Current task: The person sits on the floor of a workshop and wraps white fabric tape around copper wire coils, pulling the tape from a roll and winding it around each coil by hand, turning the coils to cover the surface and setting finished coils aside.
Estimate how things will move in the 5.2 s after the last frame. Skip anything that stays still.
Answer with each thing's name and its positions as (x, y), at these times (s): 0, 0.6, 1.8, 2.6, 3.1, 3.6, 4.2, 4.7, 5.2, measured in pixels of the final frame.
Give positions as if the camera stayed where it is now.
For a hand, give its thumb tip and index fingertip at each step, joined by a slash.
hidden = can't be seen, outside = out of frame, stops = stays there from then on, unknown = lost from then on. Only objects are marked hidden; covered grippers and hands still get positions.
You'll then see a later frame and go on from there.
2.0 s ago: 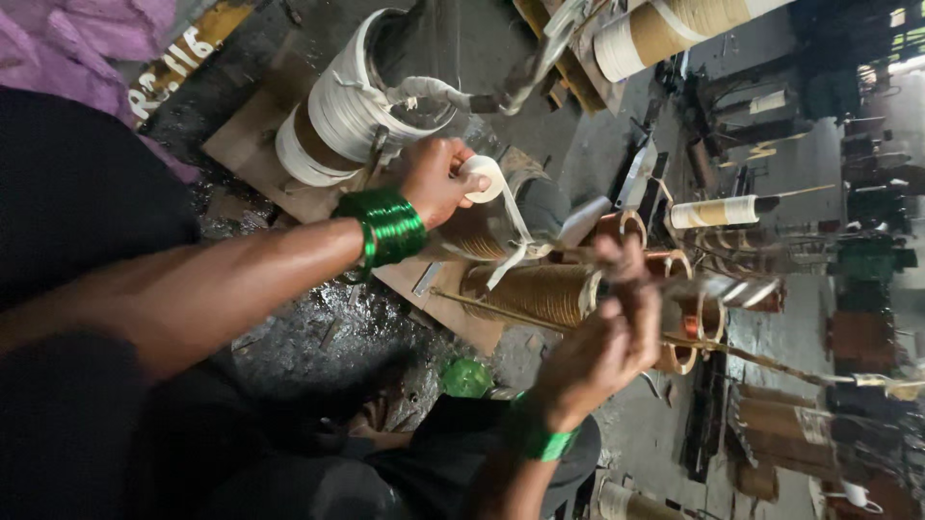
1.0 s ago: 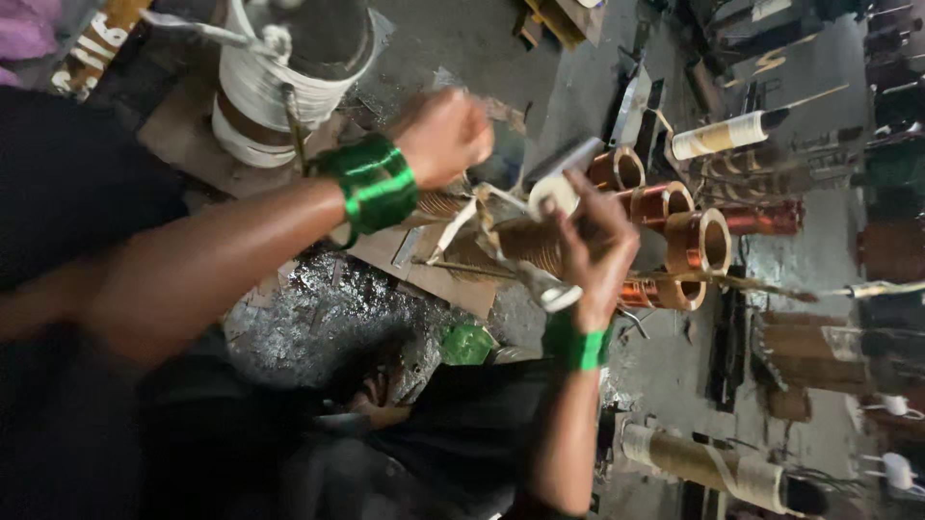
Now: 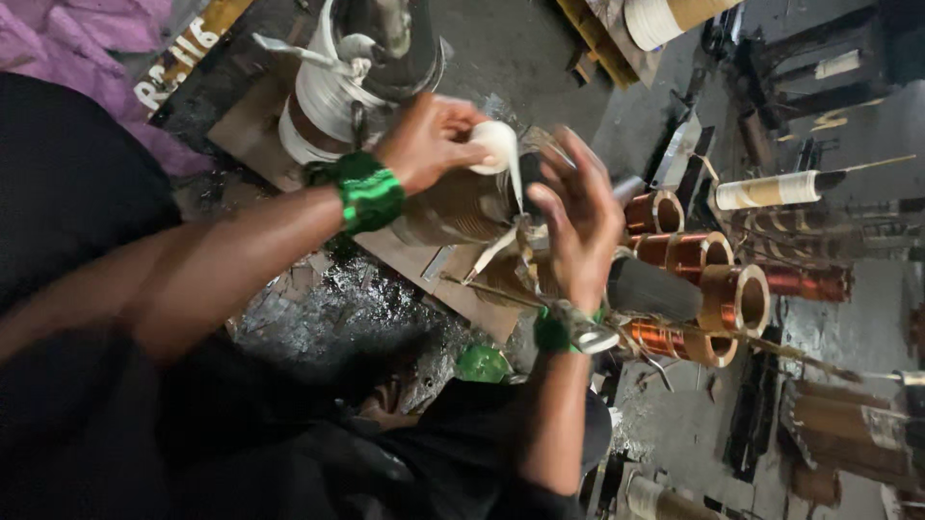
roll of white fabric tape: (493, 147) (523, 276) (494, 276) (560, 238) (467, 206) (549, 232) (481, 232) (500, 194) (526, 252)
left hand: (489, 157)/(494, 138) (494, 262)/(486, 265) (495, 267)/(501, 263) (499, 197)/(510, 167) (460, 210)/(469, 192) (505, 180)/(521, 149) (472, 237)/(478, 226) (500, 202)/(501, 160) (492, 260)/(499, 250)
right hand: (536, 185)/(566, 139) (515, 288)/(539, 264) (501, 285)/(510, 276) (558, 242)/(592, 213) (532, 246)/(553, 222) (541, 244)/(574, 213) (516, 273)/(529, 267) (508, 212)/(516, 177) (505, 270)/(549, 234)

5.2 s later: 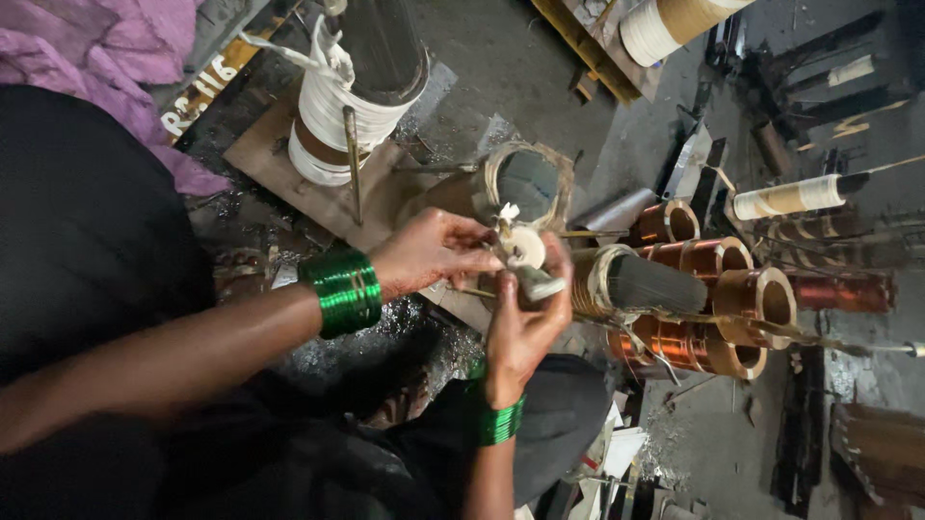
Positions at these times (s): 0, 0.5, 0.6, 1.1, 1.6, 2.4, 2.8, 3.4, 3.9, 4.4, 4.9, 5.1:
roll of white fabric tape: (522, 250) (454, 205) (485, 188) (525, 269) (457, 199) (522, 268) (520, 274) (461, 260) (537, 206) (438, 248) (561, 235) (512, 294)
left hand: (491, 262)/(498, 253) (451, 214)/(462, 196) (483, 199)/(490, 174) (478, 258)/(469, 248) (462, 213)/(462, 192) (485, 225)/(503, 202) (481, 227)/(512, 213) (465, 265)/(472, 258) (508, 202)/(515, 164) (448, 251)/(458, 229) (493, 214)/(493, 187) (501, 318)/(514, 299)
right hand: (502, 269)/(543, 232) (542, 238)/(556, 212) (519, 207)/(538, 162) (515, 277)/(547, 245) (521, 219)/(543, 181) (514, 274)/(539, 252) (514, 284)/(545, 259) (485, 282)/(501, 256) (538, 230)/(557, 198) (495, 287)/(499, 276) (559, 254)/(598, 206) (508, 308)/(540, 278)

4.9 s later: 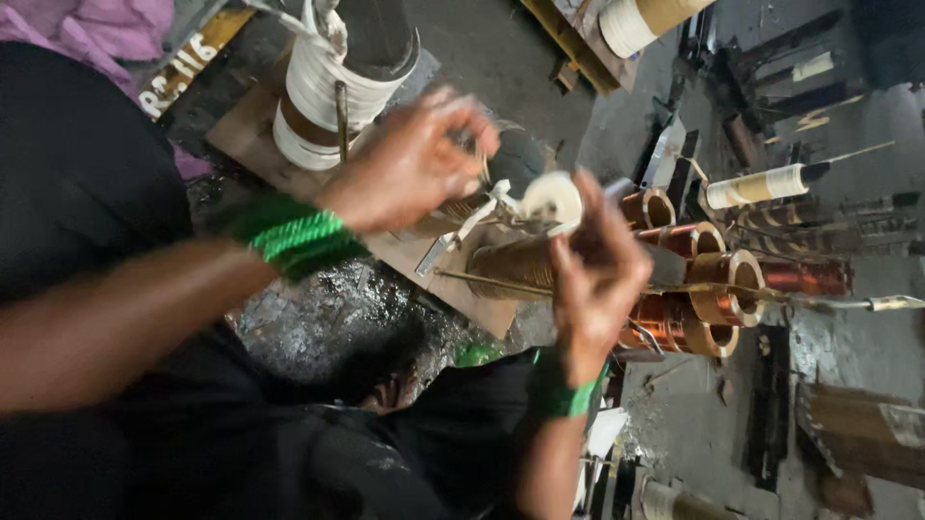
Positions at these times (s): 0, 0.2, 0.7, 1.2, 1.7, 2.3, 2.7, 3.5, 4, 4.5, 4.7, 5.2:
roll of white fabric tape: (551, 204) (502, 265) (501, 147) (475, 273) (551, 171) (476, 178) (594, 228) (574, 180) (468, 267) (625, 234) (541, 301) (580, 158)
left hand: (484, 185)/(484, 159) (493, 287)/(504, 271) (503, 163)/(503, 123) (469, 275)/(476, 265) (534, 162)/(534, 124) (473, 192)/(472, 175) (547, 180)/(529, 174) (563, 147)/(557, 126) (474, 269)/(473, 259) (559, 141)/(551, 144) (518, 308)/(511, 298) (586, 142)/(571, 115)
right hand: (549, 222)/(586, 175) (499, 279)/(529, 250) (503, 178)/(517, 126) (477, 289)/(495, 267) (557, 186)/(590, 144) (542, 227)/(558, 197) (587, 245)/(622, 206) (577, 200)/(606, 154) (523, 300)/(511, 287) (625, 250)/(648, 206) (553, 301)/(568, 276) (612, 158)/(609, 129)

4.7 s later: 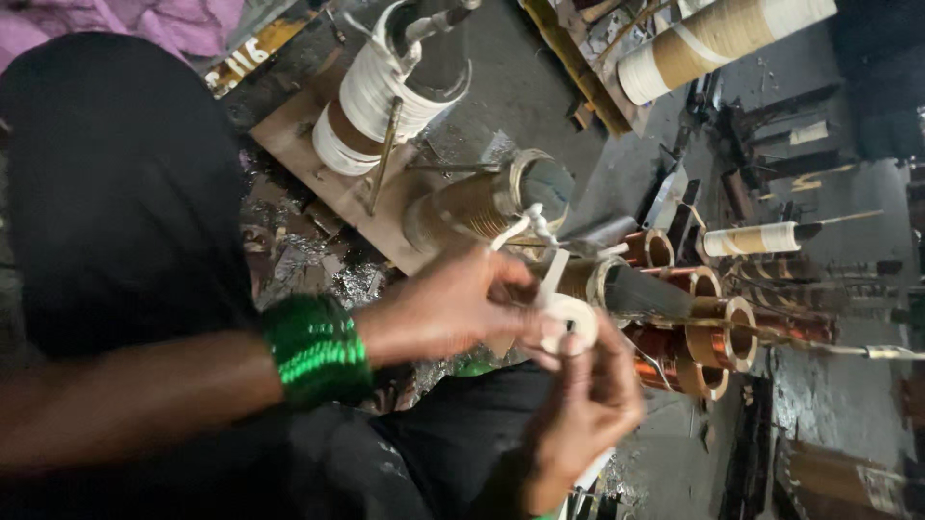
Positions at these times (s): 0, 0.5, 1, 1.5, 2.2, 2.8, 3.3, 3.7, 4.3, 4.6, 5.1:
roll of white fabric tape: (567, 326) (612, 198) (534, 310) (584, 219) (498, 240) (559, 283) (553, 207) (575, 245) (529, 206) (572, 242) (521, 267)
left hand: (545, 330)/(537, 321) (620, 185)/(607, 159) (519, 321)/(511, 300) (600, 205)/(583, 186) (496, 250)/(511, 233) (551, 208)/(522, 211) (558, 195)/(547, 182) (579, 211)/(560, 216) (537, 200)/(542, 199) (631, 210)/(612, 188) (502, 281)/(521, 256)
right hand: (578, 327)/(592, 305) (644, 201)/(639, 176) (525, 326)/(562, 305) (615, 224)/(615, 199) (520, 280)/(526, 262) (569, 283)/(579, 260) (595, 247)/(604, 220) (583, 262)/(598, 240) (589, 262)/(607, 232) (590, 224)/(606, 196) (504, 283)/(533, 283)

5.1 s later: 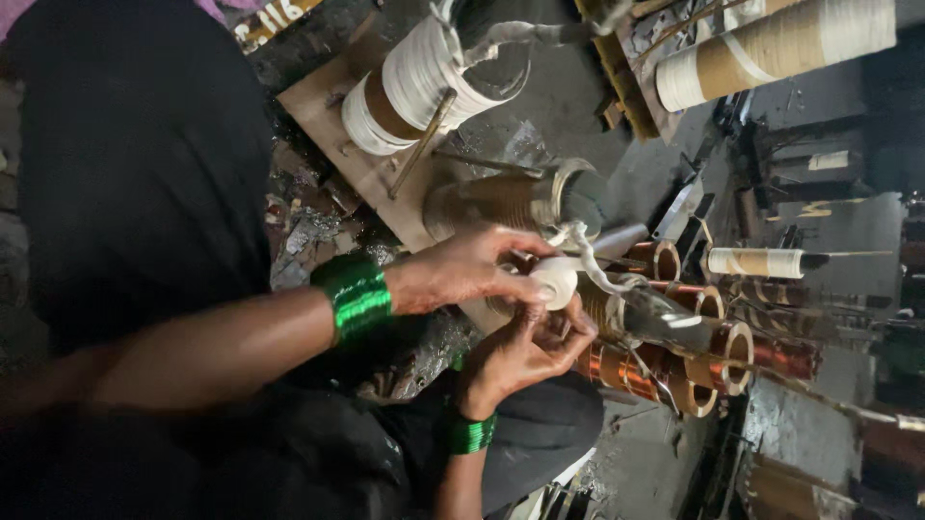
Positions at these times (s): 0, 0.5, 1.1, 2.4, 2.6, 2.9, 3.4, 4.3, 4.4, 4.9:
roll of white fabric tape: (552, 283) (627, 237) (544, 266) (610, 227) (608, 263) (547, 272) (531, 229) (619, 244) (592, 264) (543, 241)
left hand: (531, 294)/(551, 270) (641, 244)/(624, 219) (541, 279)/(557, 254) (623, 226)/(615, 204) (637, 225)/(643, 174) (539, 287)/(547, 268) (532, 230)/(512, 211) (549, 251)/(552, 255) (552, 249)/(555, 245) (543, 247)/(525, 235)
right hand: (535, 298)/(562, 301) (644, 259)/(656, 224) (532, 287)/(551, 290) (635, 232)/(615, 215) (619, 253)/(630, 230) (535, 291)/(565, 281) (548, 246)/(526, 218) (629, 254)/(649, 220) (593, 274)/(611, 254) (572, 260)/(567, 259)

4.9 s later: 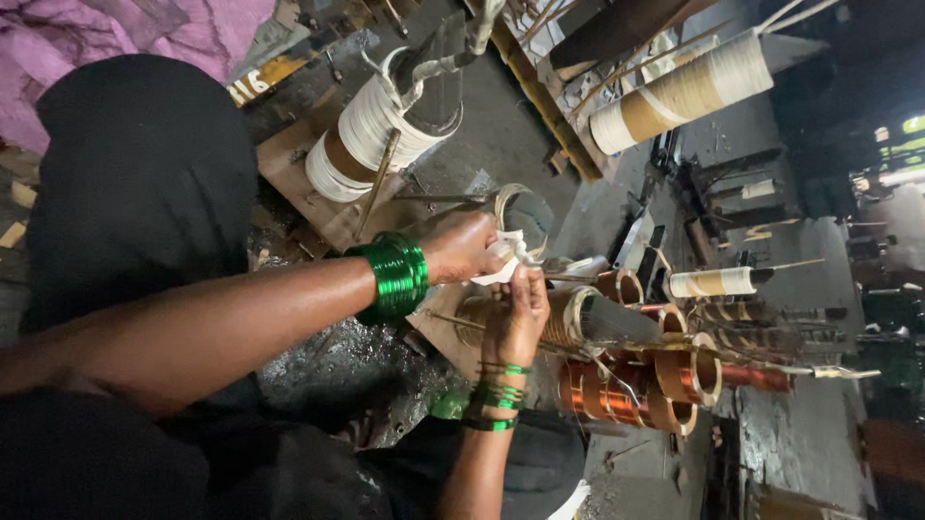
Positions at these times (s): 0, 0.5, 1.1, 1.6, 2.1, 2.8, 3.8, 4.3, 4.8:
roll of white fabric tape: (496, 263) (492, 248) (434, 231) (462, 332) (476, 390) (481, 401) (487, 386) (508, 461) (459, 376)
left hand: (497, 269)/(479, 261) (502, 260)/(492, 234) (426, 194)/(450, 210) (472, 302)/(482, 300) (494, 402)/(491, 376) (497, 416)/(501, 388) (499, 369)/(496, 341) (515, 434)/(506, 393) (455, 357)/(463, 343)
right hand: (523, 277)/(519, 277) (516, 264)/(526, 260) (515, 270)/(524, 262) (481, 253)/(488, 236) (487, 240)/(491, 227) (524, 258)/(517, 262) (505, 274)/(513, 241) (497, 255)/(494, 243) (506, 278)/(521, 257)

